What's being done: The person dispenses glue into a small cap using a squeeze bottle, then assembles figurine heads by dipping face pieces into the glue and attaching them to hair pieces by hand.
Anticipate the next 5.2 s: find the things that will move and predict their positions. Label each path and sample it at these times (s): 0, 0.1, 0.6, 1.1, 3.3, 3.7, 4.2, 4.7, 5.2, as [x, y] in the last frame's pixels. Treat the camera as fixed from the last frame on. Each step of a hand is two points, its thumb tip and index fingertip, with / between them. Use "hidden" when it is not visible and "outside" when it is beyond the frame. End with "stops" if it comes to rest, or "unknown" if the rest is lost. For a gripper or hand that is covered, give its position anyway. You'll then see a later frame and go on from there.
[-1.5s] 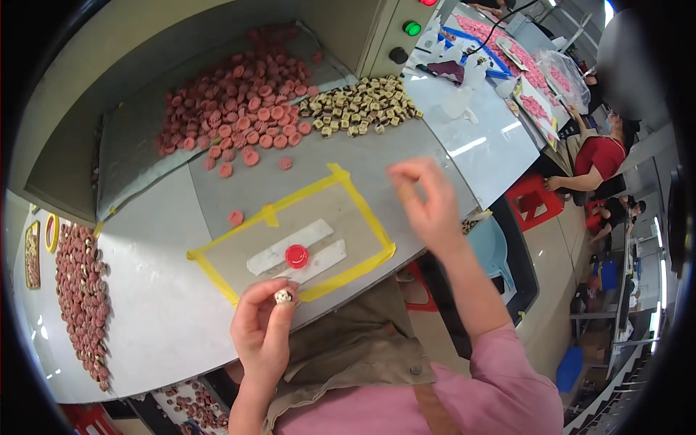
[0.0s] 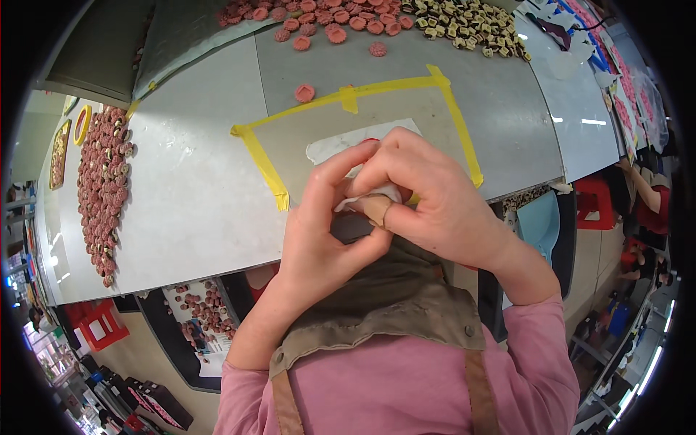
white tissue: [377, 194] [381, 200] [400, 191] [468, 166] [511, 90] [495, 89] [549, 120] [552, 113] [552, 109]
left hand: [387, 224]/[363, 145] [391, 226]/[367, 151] [394, 222]/[368, 146] [390, 219]/[391, 182] unknown
right hand: [372, 203]/[367, 194] [390, 205]/[386, 196] [413, 195]/[410, 184] [482, 160]/[482, 161] [516, 97]/[513, 91] [504, 102]/[504, 93] [548, 124]/[552, 117] [559, 122]/[565, 116] [448, 25]/[449, 10]

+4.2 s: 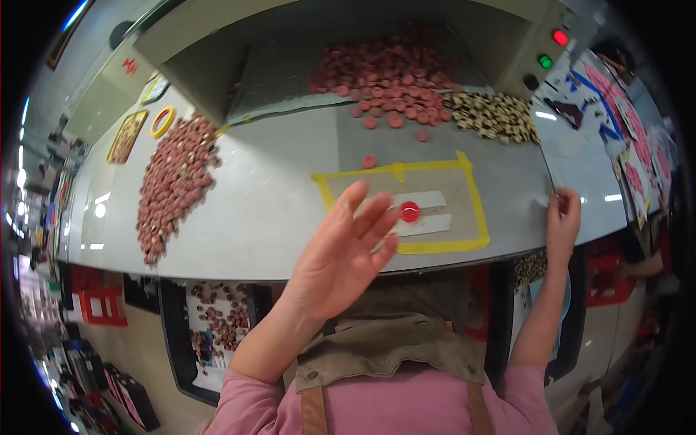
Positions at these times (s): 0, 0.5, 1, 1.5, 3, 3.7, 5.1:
pink hair piece: hidden hidden hidden hidden [368, 213] [365, 212] [386, 217]
cream face piece: hidden hidden hidden hidden [459, 179] [449, 185] [404, 212]
left hand: [333, 213]/[354, 186] [457, 147]/[465, 123] [415, 128]/[428, 112] [383, 126]/[391, 119] [350, 211]/[367, 193] [351, 214]/[365, 193] [375, 222]/[385, 202]
right hand: [550, 195]/[554, 189] [558, 191]/[563, 185] [469, 116]/[470, 103] [442, 121]/[440, 110] [464, 186]/[472, 177] [456, 191]/[456, 180] [410, 215]/[405, 200]

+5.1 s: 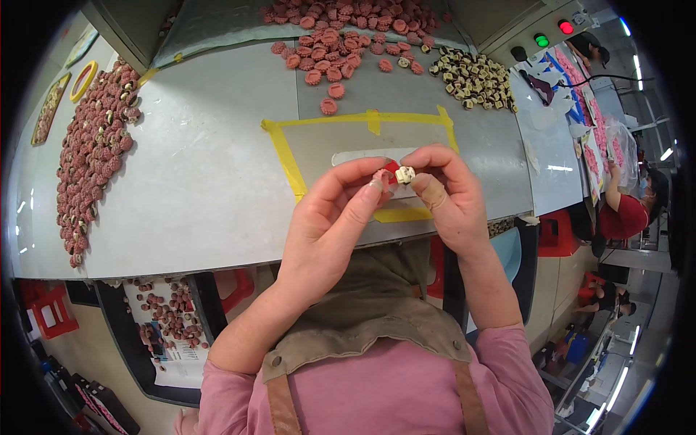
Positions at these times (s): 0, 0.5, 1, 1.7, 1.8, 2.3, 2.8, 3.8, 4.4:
pink hair piece: [386, 181] [371, 179] [414, 189] [392, 203] [393, 202] hidden hidden hidden hidden
cream face piece: [405, 174] [405, 196] [415, 196] [396, 212] [395, 209] hidden hidden hidden hidden
left hand: [375, 187]/[383, 160] [354, 193]/[354, 160] [413, 208]/[400, 153] [400, 224]/[389, 182] [395, 220]/[387, 190] [193, 139]/[190, 119] [220, 90]/[212, 67] [418, 90]/[424, 83] [380, 78]/[382, 73]
right hand: [413, 179]/[407, 160] [392, 216]/[407, 186] [409, 208]/[421, 187] [392, 218]/[407, 191] [407, 218]/[427, 190] [533, 187]/[535, 180] [527, 158]/[528, 161] [526, 157]/[526, 159] [531, 166]/[532, 168]

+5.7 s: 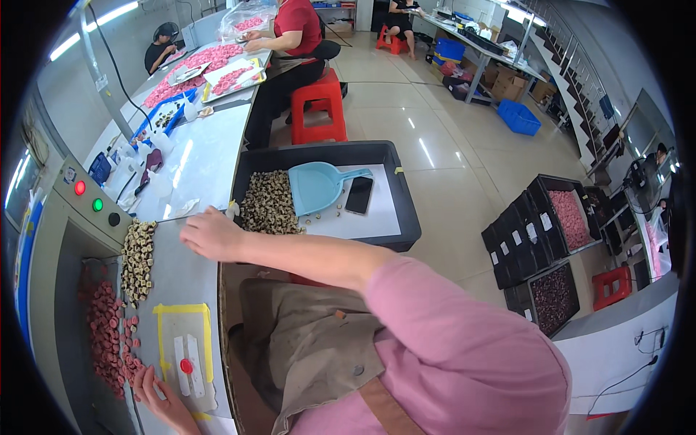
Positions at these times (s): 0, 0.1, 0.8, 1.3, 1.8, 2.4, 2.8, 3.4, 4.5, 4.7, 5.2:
left hand: [153, 383]/[146, 370] [153, 386]/[146, 373] [152, 370]/[145, 362] [152, 375]/[145, 364] [151, 373]/[145, 361] [151, 375]/[145, 362] [151, 372]/[145, 360] [145, 374]/[139, 362] outside/[198, 420] [194, 429]/[184, 419] [152, 413]/[143, 401]
right hand: [189, 245]/[189, 242] [216, 278]/[214, 272] [304, 297]/[314, 289] [293, 290]/[303, 295] [279, 286]/[285, 282] [259, 287]/[265, 285] [238, 287]/[235, 281] [247, 239]/[239, 242] [266, 278]/[264, 279] [246, 247]/[248, 250] [168, 188]/[173, 165]

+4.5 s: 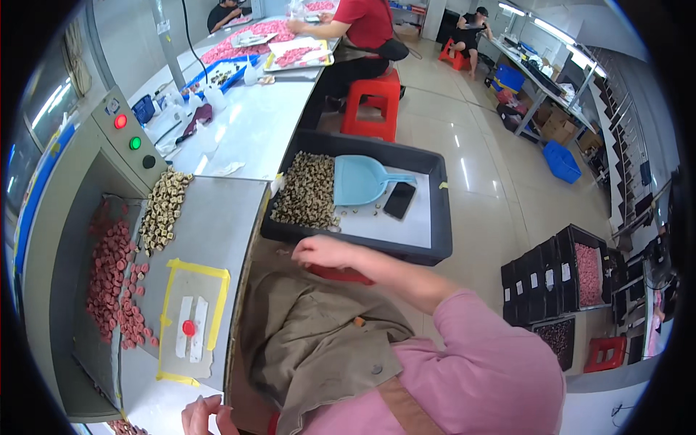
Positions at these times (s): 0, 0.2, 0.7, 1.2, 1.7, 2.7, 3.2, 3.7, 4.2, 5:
translucent glue squeeze bottle: [207, 138] [207, 138] [207, 138] [195, 160] [198, 296] [171, 247] [215, 131] [196, 152] stops
left hand: [217, 412]/[199, 392] [183, 396]/[176, 384] [141, 369]/[134, 354] [138, 335]/[133, 325] [144, 337]/[139, 326] [142, 337]/[140, 328] [143, 334]/[140, 325] [144, 333]/[142, 324] [149, 329]/[147, 321] [124, 317]/[121, 310]
right hand: [296, 258]/[293, 258] [286, 222]/[287, 226] [216, 144]/[226, 122] [188, 176]/[190, 167] [210, 307]/[192, 291] [185, 266]/[178, 245] [213, 145]/[225, 125] [167, 170]/[170, 162] [170, 188]/[172, 181] [345, 312]/[346, 313]

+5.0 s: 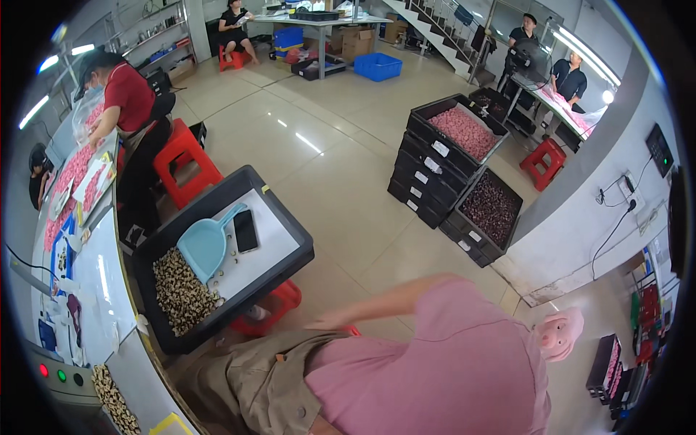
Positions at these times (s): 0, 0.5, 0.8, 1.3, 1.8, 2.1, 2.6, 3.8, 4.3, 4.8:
right hand: [308, 331]/[312, 330] [334, 323]/[332, 323] [344, 320]/[341, 321] [409, 156]/[407, 154] [260, 287]/[252, 284] [265, 354]/[260, 341] [256, 362]/[255, 346] [212, 199]/[206, 198] [252, 384]/[261, 372] [250, 382]/[259, 371]

